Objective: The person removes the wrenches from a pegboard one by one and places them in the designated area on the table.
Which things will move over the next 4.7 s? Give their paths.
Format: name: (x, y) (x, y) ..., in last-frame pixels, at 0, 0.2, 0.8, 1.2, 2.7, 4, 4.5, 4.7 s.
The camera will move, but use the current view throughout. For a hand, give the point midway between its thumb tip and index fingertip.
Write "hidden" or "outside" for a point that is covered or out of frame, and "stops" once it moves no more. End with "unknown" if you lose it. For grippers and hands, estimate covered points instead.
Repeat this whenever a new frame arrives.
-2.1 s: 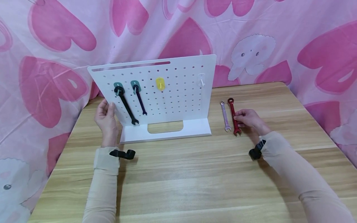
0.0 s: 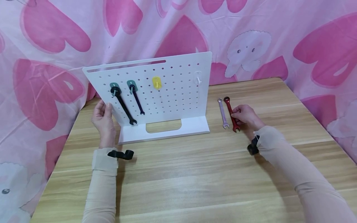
right hand: (234, 115) (234, 115) (234, 115) (234, 115) (235, 109) (169, 105) (153, 105) (150, 104)

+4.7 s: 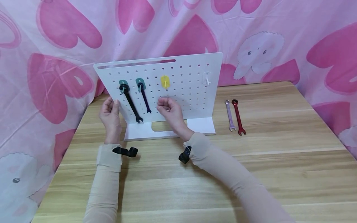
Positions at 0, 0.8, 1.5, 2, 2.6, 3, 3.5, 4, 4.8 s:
right hand: (157, 103) (148, 103) (147, 104) (145, 104) (143, 105) (143, 106) (142, 107) (141, 108) (144, 110)

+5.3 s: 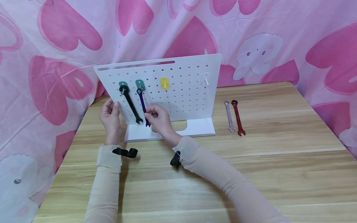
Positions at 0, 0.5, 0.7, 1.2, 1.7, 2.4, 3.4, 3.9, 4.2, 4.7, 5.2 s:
dark purple wrench: (144, 108) (144, 110) (144, 111) (143, 112) (142, 113) (140, 111) (156, 109) (174, 106) (189, 104) (209, 100) (232, 97)
right hand: (144, 113) (144, 116) (145, 116) (144, 118) (142, 117) (140, 115) (156, 114) (174, 112) (190, 109) (210, 104) (232, 101)

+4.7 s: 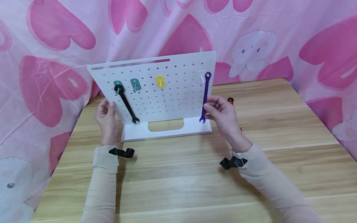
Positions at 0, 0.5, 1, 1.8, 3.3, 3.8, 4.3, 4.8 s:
dark purple wrench: (205, 98) (227, 95) (239, 96) (243, 105) (241, 112) stops
right hand: (206, 102) (228, 99) (239, 100) (245, 109) (244, 114) stops

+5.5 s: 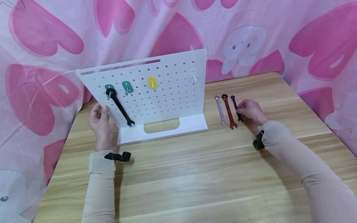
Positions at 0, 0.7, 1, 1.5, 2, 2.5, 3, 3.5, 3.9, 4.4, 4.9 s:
right hand: (239, 110) (241, 108) (235, 106) (217, 110) (201, 112) (190, 112) (186, 112) (182, 112) (177, 113) (171, 113) (165, 114)

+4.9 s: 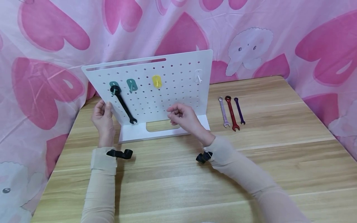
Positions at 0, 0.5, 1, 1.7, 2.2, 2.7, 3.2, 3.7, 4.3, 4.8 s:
right hand: (168, 113) (158, 114) (150, 113) (143, 112) (139, 111) (136, 111) (132, 111) (129, 111) stops

